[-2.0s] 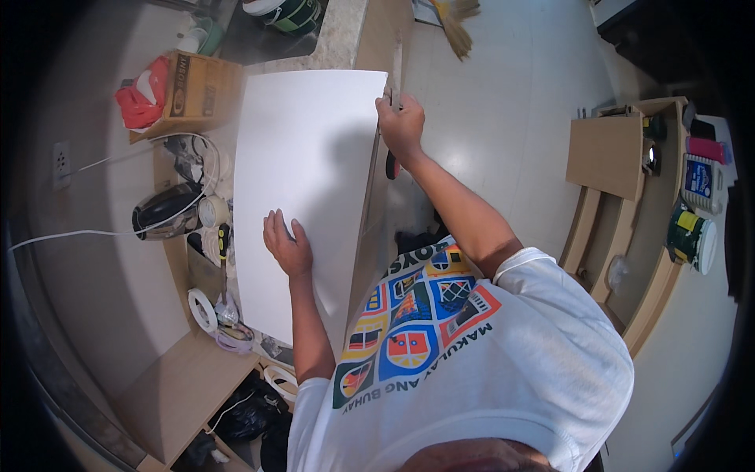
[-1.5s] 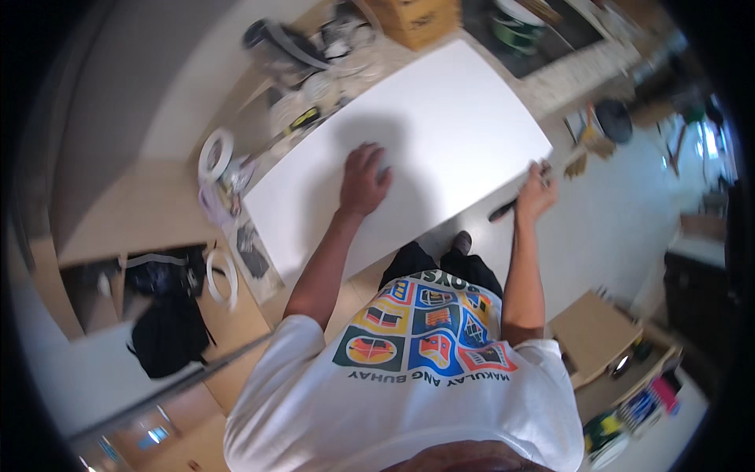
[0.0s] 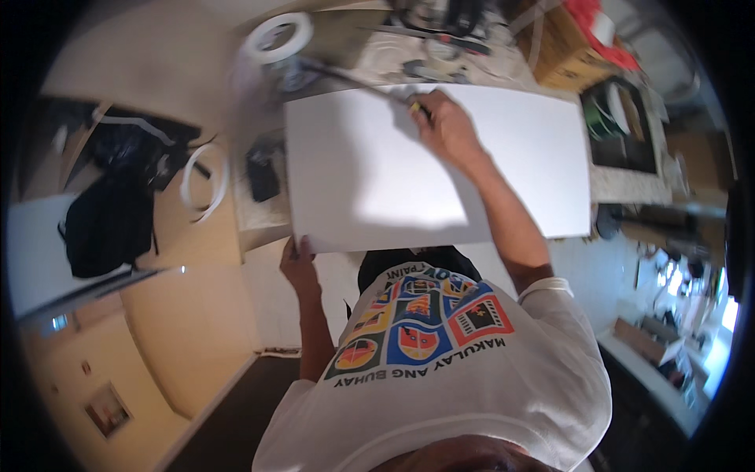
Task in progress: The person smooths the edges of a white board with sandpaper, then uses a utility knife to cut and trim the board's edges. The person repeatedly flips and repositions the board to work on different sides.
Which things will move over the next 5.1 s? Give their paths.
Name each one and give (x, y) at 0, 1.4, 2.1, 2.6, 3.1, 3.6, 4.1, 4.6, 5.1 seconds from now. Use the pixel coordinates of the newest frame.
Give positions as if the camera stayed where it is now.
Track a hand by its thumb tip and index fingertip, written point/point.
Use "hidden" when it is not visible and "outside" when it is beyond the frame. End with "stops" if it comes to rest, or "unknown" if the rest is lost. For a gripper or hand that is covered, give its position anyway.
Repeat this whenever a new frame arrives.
white board: (439, 165) (411, 190) (410, 159) (391, 157) (373, 166) (380, 155) (377, 150) (382, 148) (375, 146)
metal file with black and yellow handle: (383, 93) (558, 276) (447, 310) (395, 292) (368, 300) (474, 296) (436, 307) (366, 302) (367, 296)
left hand: (302, 242)/(298, 237) (370, 265)/(360, 248) (323, 107)/(324, 104) (294, 140)/(282, 133) (330, 265)/(329, 257) (327, 262)/(317, 256) (331, 258)/(315, 241) (359, 241)/(355, 222) (360, 242)/(354, 227)
right hand: (415, 116)/(413, 107) (550, 259)/(546, 251) (436, 295)/(446, 275) (379, 278)/(385, 266) (357, 273)/(354, 268) (481, 290)/(474, 300) (460, 317)/(452, 302) (384, 308)/(381, 296) (380, 303)/(380, 289)

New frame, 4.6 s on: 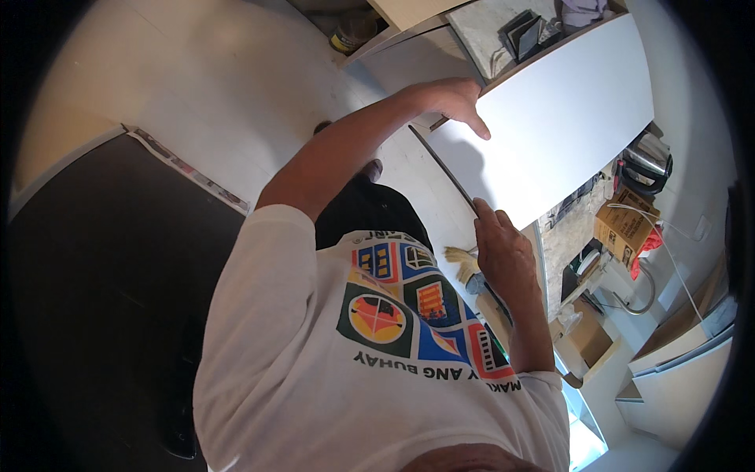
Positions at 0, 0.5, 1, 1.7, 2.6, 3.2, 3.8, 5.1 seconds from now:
metal file with black and yellow handle: (470, 201) (473, 197) (471, 200) (467, 190) (446, 159) (464, 192) (462, 179) (481, 205)
left hand: (480, 137)/(474, 116) (482, 141)/(473, 119) (483, 140)/(470, 116) (480, 137)/(462, 108) (477, 122)/(465, 79) (495, 125)/(473, 87) (507, 131)/(476, 97) (504, 126)/(466, 100)
right hand: (479, 225)/(483, 210) (478, 215)/(484, 202) (474, 217)/(480, 213) (476, 212)/(478, 206) (457, 176)/(456, 171) (475, 206)/(475, 201) (472, 194)/(474, 191) (482, 213)/(489, 212)

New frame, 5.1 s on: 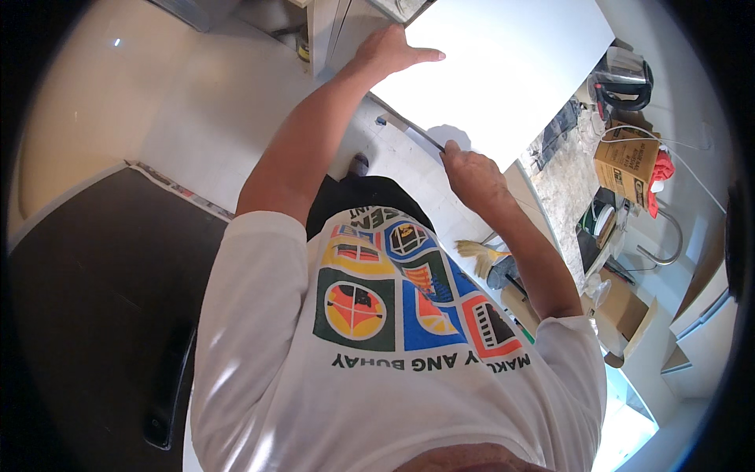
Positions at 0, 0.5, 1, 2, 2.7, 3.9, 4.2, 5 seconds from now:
white board: (501, 53) (505, 50) (500, 52) (492, 62) (490, 74) stops
metal file with black and yellow handle: (442, 150) (419, 130) (435, 147) (480, 183) (495, 206) (402, 248) (412, 179) (394, 95)
left hand: (441, 64)/(401, 55) (439, 59)/(400, 45) (433, 55)/(398, 41) (433, 58)/(401, 41) (431, 56)/(412, 42) (397, 51)/(394, 79) (412, 43)/(406, 44) (421, 45)/(438, 44)
right hand: (445, 158)/(454, 157) (428, 136)/(427, 131) (441, 155)/(445, 152) (485, 193)/(491, 191) (501, 215)/(505, 215) (400, 240)/(394, 241) (418, 162)/(418, 166) (406, 85)/(403, 86)

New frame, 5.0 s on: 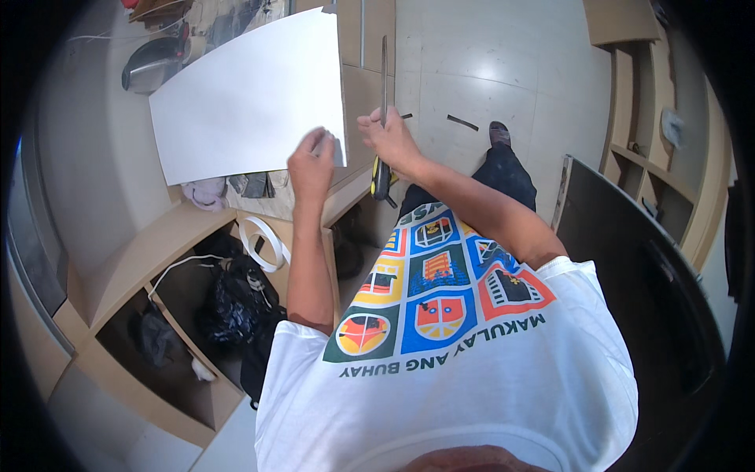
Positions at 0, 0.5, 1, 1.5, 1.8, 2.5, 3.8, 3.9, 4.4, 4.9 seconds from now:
metal file with black and yellow handle: (383, 122) (454, 129) (438, 143) (441, 148) (439, 148) (420, 156) (423, 115) (420, 115) (416, 103) (415, 102)
left hand: (331, 139)/(319, 128) (362, 60)/(324, 44) (373, 54)/(328, 39) unknown
right hand: (368, 122)/(371, 119) (444, 137)/(442, 127) (437, 137)/(440, 125) (437, 146)/(439, 133) (436, 147)/(436, 134) (418, 161)/(423, 147) (416, 117)/(417, 109) (417, 114)/(427, 98) (413, 102)/(417, 88) (410, 103)/(413, 89)

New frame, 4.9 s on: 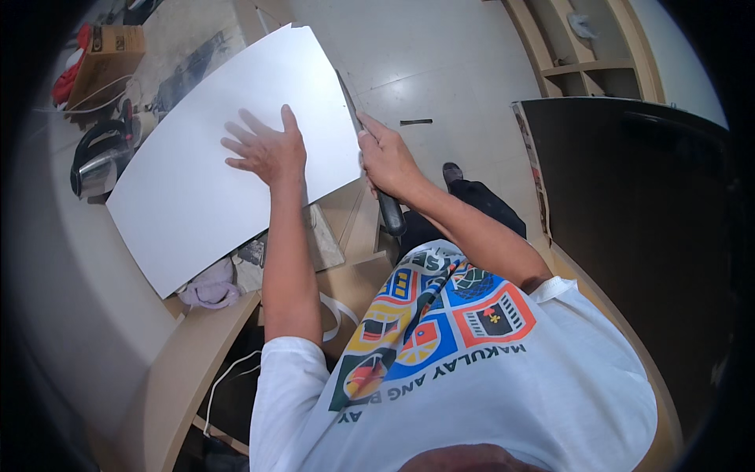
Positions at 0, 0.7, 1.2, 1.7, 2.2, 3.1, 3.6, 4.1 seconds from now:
metal file with black and yellow handle: (363, 136) (364, 137) (365, 152) (368, 166) (371, 170) (381, 158) (441, 116) (351, 89)
right hand: (361, 140)/(356, 124) (362, 135)/(357, 122) (363, 148)/(361, 127) (367, 166)/(369, 139) (371, 174)/(372, 147) (378, 161)/(375, 147) (438, 111)/(436, 95) (353, 91)/(347, 80)

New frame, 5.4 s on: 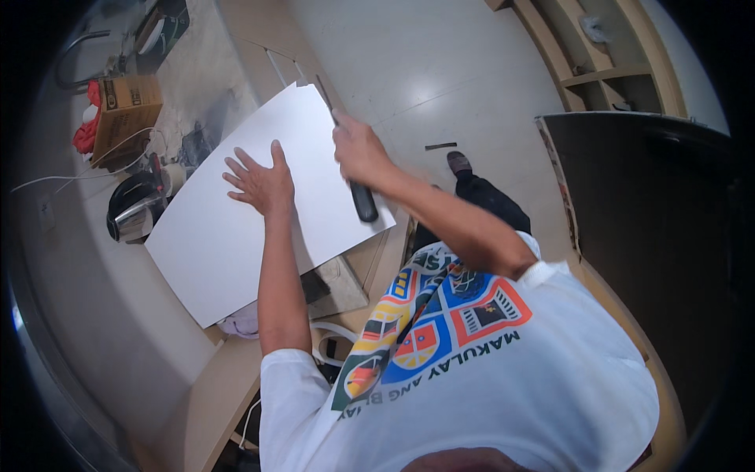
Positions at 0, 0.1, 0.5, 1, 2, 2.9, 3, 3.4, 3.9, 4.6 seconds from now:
metal file with black and yellow handle: (340, 132) (339, 148) (354, 141) (352, 139) (354, 161) (370, 172) (368, 186) (369, 162) (337, 129) (330, 119)
right hand: (340, 131)/(335, 119) (336, 154)/(333, 136) (350, 136)/(350, 118) (348, 135)/(346, 119) (351, 163)/(351, 143) (369, 174)/(369, 159) (366, 186)/(364, 170) (365, 167)/(365, 149) (333, 129)/(333, 110) (327, 115)/(331, 88)

